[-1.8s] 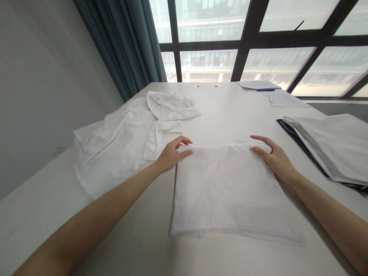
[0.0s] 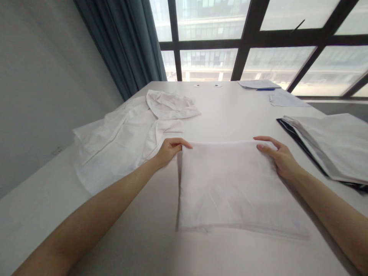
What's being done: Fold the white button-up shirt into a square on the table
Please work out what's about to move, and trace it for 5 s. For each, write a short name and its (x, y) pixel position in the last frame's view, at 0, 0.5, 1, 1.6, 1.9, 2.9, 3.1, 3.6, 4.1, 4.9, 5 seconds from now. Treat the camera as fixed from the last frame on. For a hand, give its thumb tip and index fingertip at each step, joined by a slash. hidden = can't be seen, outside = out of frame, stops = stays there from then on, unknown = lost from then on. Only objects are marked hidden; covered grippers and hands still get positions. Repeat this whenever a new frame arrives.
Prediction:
folded white shirt: (233, 182) (232, 183) (232, 182) (232, 183) (232, 187) (224, 191) (223, 194) (222, 196) (224, 202) (222, 208) (222, 208)
left hand: (184, 148)/(190, 148) (187, 144)/(190, 149) (192, 147)/(194, 141) (192, 148)/(193, 147) (194, 149)/(195, 148) (202, 154)/(200, 151) (205, 154)/(199, 154) (208, 162)/(196, 157) (216, 170)/(209, 155) (218, 171)/(209, 167) (217, 170)/(209, 167)
right hand: (256, 145)/(255, 140) (255, 146)/(254, 140) (256, 146)/(255, 140) (255, 147)/(254, 141) (253, 148)/(253, 142) (246, 153)/(244, 149) (244, 154)/(242, 150) (241, 157)/(235, 152) (228, 165)/(227, 161) (227, 167)/(223, 166) (226, 166)/(223, 165)

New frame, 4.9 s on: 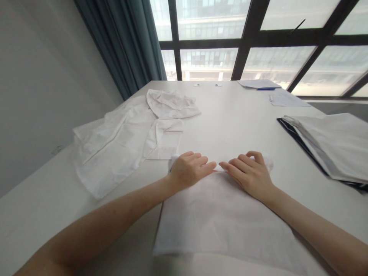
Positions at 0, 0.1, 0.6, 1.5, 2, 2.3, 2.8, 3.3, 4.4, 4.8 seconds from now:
folded white shirt: (222, 207) (222, 207) (216, 201) (211, 211) (207, 207) (207, 206) (206, 202) stops
left hand: (218, 171)/(210, 167) (217, 170)/(209, 167) (211, 161)/(202, 160) (216, 167)/(208, 168) (212, 162)/(204, 162) (211, 161)/(201, 162) (207, 158)/(198, 159) stops
right hand: (227, 167)/(223, 165) (226, 166)/(223, 165) (232, 159)/(237, 160) (225, 166)/(224, 166) (233, 162)/(231, 163) (235, 159)/(231, 162) (236, 158)/(233, 157) (234, 163)/(232, 157) (243, 150)/(239, 157) (238, 155)/(235, 158)

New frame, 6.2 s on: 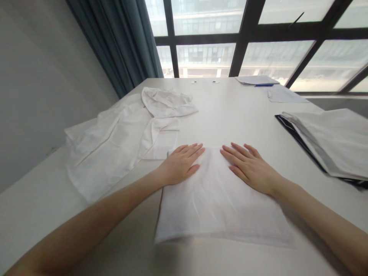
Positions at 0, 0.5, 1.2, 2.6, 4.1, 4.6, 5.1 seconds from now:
left hand: (197, 164)/(206, 151) (200, 169)/(207, 153) (199, 169)/(207, 154) (188, 165)/(182, 145) (200, 235)/(209, 215) (197, 240)/(203, 236) (196, 260)/(211, 241)
right hand: (230, 167)/(220, 152) (225, 168)/(215, 158) (225, 167)/(218, 154) (211, 162)/(205, 146) (250, 221)/(235, 211) (257, 231)/(263, 240) (265, 182)/(264, 170)

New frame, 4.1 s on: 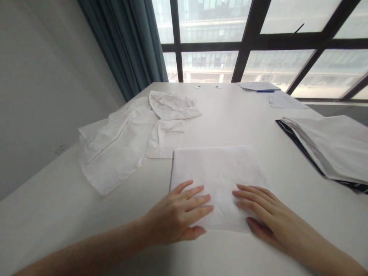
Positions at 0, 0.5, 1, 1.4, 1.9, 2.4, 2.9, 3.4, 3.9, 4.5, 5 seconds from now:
folded white shirt: (222, 187) (223, 191) (221, 192) (222, 191) (222, 191) (222, 191) (221, 182) (222, 173) stops
left hand: (203, 228)/(212, 210) (201, 230)/(206, 227) (199, 249)/(213, 234) (188, 190)/(198, 188) (194, 216)/(203, 187) (197, 245)/(213, 234) (203, 229)/(219, 217) (203, 217)/(220, 209) (203, 218)/(220, 210) (199, 196)/(204, 193) (196, 207)/(211, 208)
right hand: (250, 217)/(235, 208) (256, 225)/(261, 233) (265, 181)/(264, 171) (261, 187)/(259, 173) (264, 196)/(258, 177) (265, 184)/(264, 170) (242, 197)/(226, 184) (248, 209)/(231, 188) (226, 190)/(217, 172) (228, 197)/(218, 174) (229, 189)/(218, 175)

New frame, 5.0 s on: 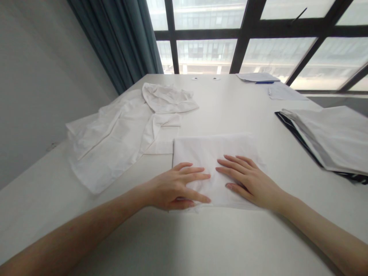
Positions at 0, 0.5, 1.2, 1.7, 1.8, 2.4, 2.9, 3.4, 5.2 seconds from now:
folded white shirt: (220, 169) (220, 169) (219, 168) (218, 169) (218, 169) (218, 169) (219, 176) (220, 185) (209, 181)
left hand: (193, 204)/(209, 204) (192, 198)/(200, 202) (185, 168)/(197, 165) (191, 183)/(200, 183) (193, 194)/(204, 192) (187, 173)/(198, 168) (178, 154)/(178, 141) (183, 162)/(189, 146) (179, 147)/(171, 138)
right hand: (227, 184)/(216, 170) (228, 191)/(217, 180) (226, 202)/(227, 204) (233, 179)/(224, 179) (231, 180)/(221, 175) (223, 190)/(214, 172) (228, 195)/(216, 181) (211, 151)/(205, 139) (219, 143)/(212, 133)

